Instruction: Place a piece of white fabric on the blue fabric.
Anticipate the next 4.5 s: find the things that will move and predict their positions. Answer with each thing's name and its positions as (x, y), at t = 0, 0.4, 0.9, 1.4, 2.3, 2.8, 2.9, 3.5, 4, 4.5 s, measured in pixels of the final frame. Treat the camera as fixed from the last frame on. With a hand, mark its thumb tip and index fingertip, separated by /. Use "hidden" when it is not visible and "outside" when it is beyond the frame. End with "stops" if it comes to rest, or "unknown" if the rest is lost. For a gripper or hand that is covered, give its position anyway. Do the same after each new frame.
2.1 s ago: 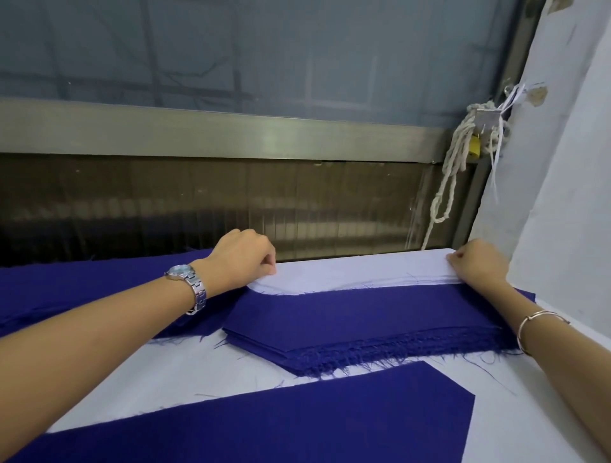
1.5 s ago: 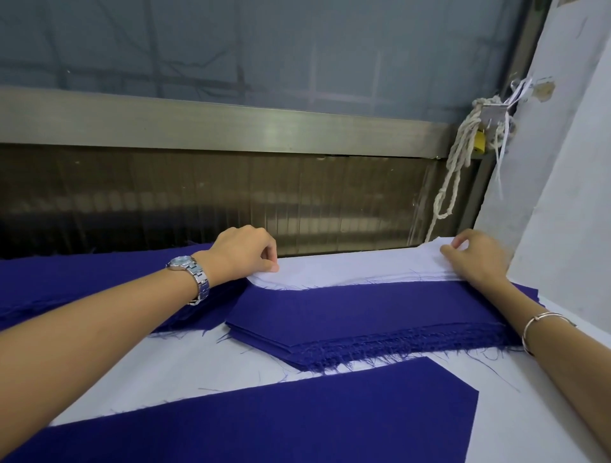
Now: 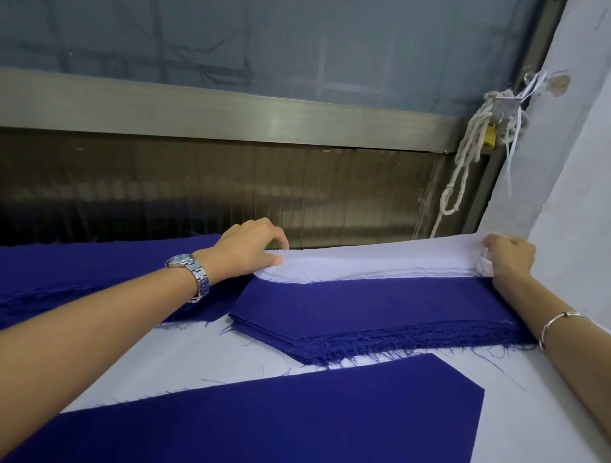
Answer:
white fabric piece: (377, 259) (375, 236) (324, 261) (248, 410) (251, 433) (248, 432) (250, 430) (240, 435) (245, 437) (245, 437)
left hand: (282, 258)/(287, 246) (274, 216)/(272, 217) (173, 239)/(146, 271) outside outside outside outside outside outside (239, 248)/(242, 250)
right hand: (490, 247)/(485, 245) (489, 218)/(492, 231) (456, 239)/(470, 255) (446, 360)/(453, 356) (439, 383)/(446, 378) (436, 378)/(448, 372) (435, 374)/(450, 369) (440, 376)/(475, 382) (444, 320)/(473, 343) (468, 252)/(461, 253)

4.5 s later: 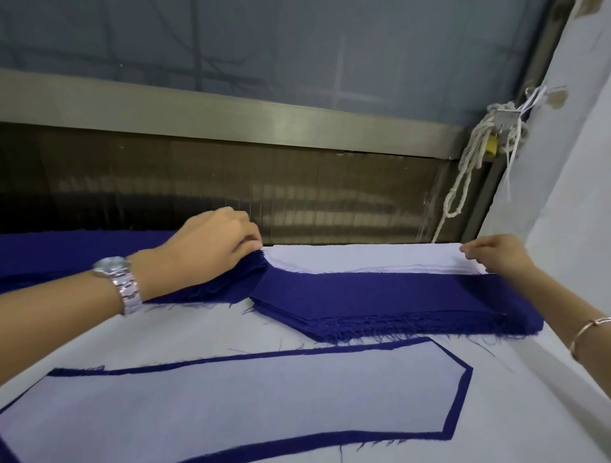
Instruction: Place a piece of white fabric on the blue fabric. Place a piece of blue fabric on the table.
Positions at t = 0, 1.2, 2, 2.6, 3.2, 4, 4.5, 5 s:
white fabric piece: (370, 257) (379, 251) (372, 233) (287, 333) (283, 385) (269, 389) stops
left hand: (261, 239)/(263, 241) (298, 250)/(299, 236) (272, 208)/(267, 217) (91, 340)/(91, 359) (60, 387)/(20, 410) (65, 391)/outside (57, 395)/outside (25, 308)/outside
right hand: (467, 251)/(462, 252) (480, 249)/(474, 240) (487, 225)/(482, 225) (433, 308)/(437, 312) (427, 346)/(432, 345) (429, 362)/(435, 354) (432, 365)/(446, 354) (397, 330)/(413, 334)

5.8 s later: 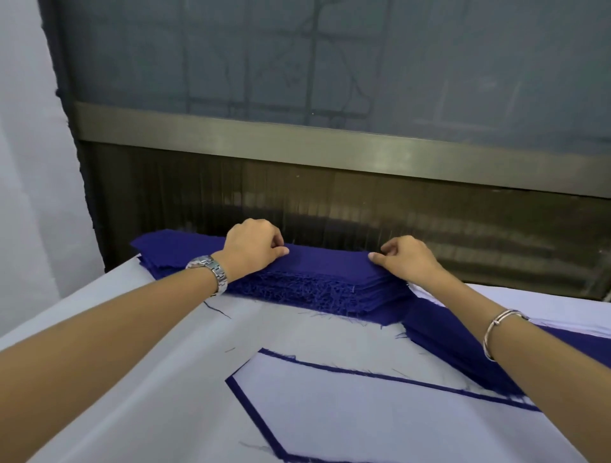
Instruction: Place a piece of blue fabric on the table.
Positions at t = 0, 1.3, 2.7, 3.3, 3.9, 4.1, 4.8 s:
blue fabric piece: (272, 257) (280, 252) (434, 363) (457, 440) (455, 440) (454, 439) (447, 436)
left hand: (287, 245)/(281, 240) (298, 251)/(308, 229) (268, 299)/(247, 317) (277, 357)/(252, 381) (263, 355)/(232, 364) (261, 352)/(232, 362) (256, 352)/(220, 360)
right hand: (369, 251)/(381, 249) (380, 240)/(378, 240) outside outside outside outside outside

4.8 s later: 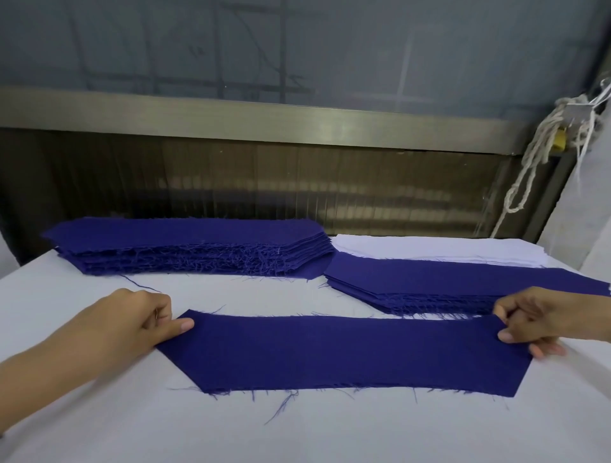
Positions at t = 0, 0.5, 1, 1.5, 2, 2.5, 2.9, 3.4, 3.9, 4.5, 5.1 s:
blue fabric piece: (348, 351) (352, 353) (352, 352) (355, 354) (350, 352) (354, 349) (354, 349) (358, 353) (356, 354) (383, 279) (452, 276)
left hand: (189, 319)/(153, 331) (195, 322)/(188, 306) (206, 340)/(208, 316) (206, 338)/(222, 302) (206, 335)/(227, 303) (214, 337)/(233, 306) (213, 330)/(215, 327) (203, 330)/(209, 326) (202, 322)/(210, 326) (253, 271)/(243, 280) (346, 255)/(337, 263)
right hand: (494, 333)/(501, 328) (503, 338)/(515, 334) (500, 343)/(513, 338) (495, 345)/(478, 323) (496, 325)/(478, 323) (499, 319)/(481, 323) (491, 318)/(476, 321) (487, 318)/(471, 319) (497, 330)/(476, 327) (527, 268)/(528, 269) (584, 273)/(599, 282)

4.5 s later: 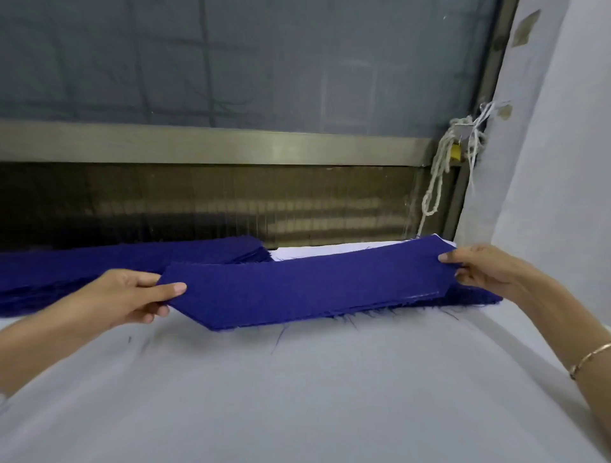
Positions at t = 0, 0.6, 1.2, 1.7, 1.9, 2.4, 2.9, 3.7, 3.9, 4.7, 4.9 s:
blue fabric piece: (320, 285) (384, 274) (386, 277) (386, 277) (376, 278) stops
blue fabric piece: (110, 262) (110, 262) (110, 262) (110, 262) (110, 262) (110, 262) (110, 262) (118, 259) (120, 258) (124, 253) (126, 244)
left hand: (185, 291)/(179, 302) (284, 266)/(277, 275) (283, 276)/(280, 284) (286, 277)/(268, 294) (271, 276)/(255, 299) (134, 256)/(135, 253) (86, 257)/(86, 254) (78, 260)/(76, 258) (77, 260)/(74, 259) (54, 256)/(66, 234) (43, 228)/(48, 222)
right hand: (436, 262)/(437, 263) (483, 262)/(493, 267) (490, 269)/(492, 279) (493, 276)/(508, 272) (473, 258)/(479, 248) (312, 245)/(306, 244) (245, 236)/(259, 245) (245, 231)/(250, 220) (248, 227)/(250, 222) (254, 228)/(249, 226) (260, 221)/(254, 216)

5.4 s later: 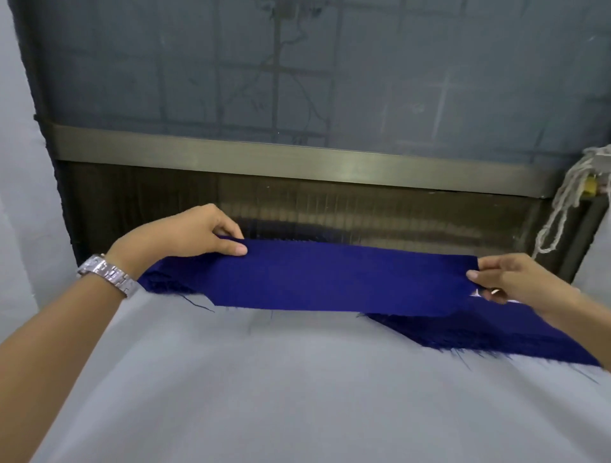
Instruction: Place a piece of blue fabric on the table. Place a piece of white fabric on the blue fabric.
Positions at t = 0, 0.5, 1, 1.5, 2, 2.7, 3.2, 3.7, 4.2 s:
blue fabric piece: (329, 277) (389, 373) (398, 385) (398, 400) stops
white fabric piece: (469, 284) (469, 284) (469, 284) (469, 284) (469, 284) (466, 283) (469, 281) (472, 280) (477, 274)
left hand: (245, 247)/(250, 252) (257, 338)/(249, 343) (268, 351)/(246, 340) (348, 275)/(342, 274) (383, 265)/(384, 267) (388, 269)/(384, 270) (387, 268)/(385, 269) (388, 270)/(389, 252) (390, 257)/(387, 255)
right hand: (467, 277)/(471, 289) (551, 380)/(573, 389) (567, 392)/(591, 390) (548, 298)/(570, 318) (562, 281)/(564, 288) (561, 285)/(561, 293) (567, 283)/(574, 278) (575, 271)/(573, 277) (586, 273)/(584, 273)

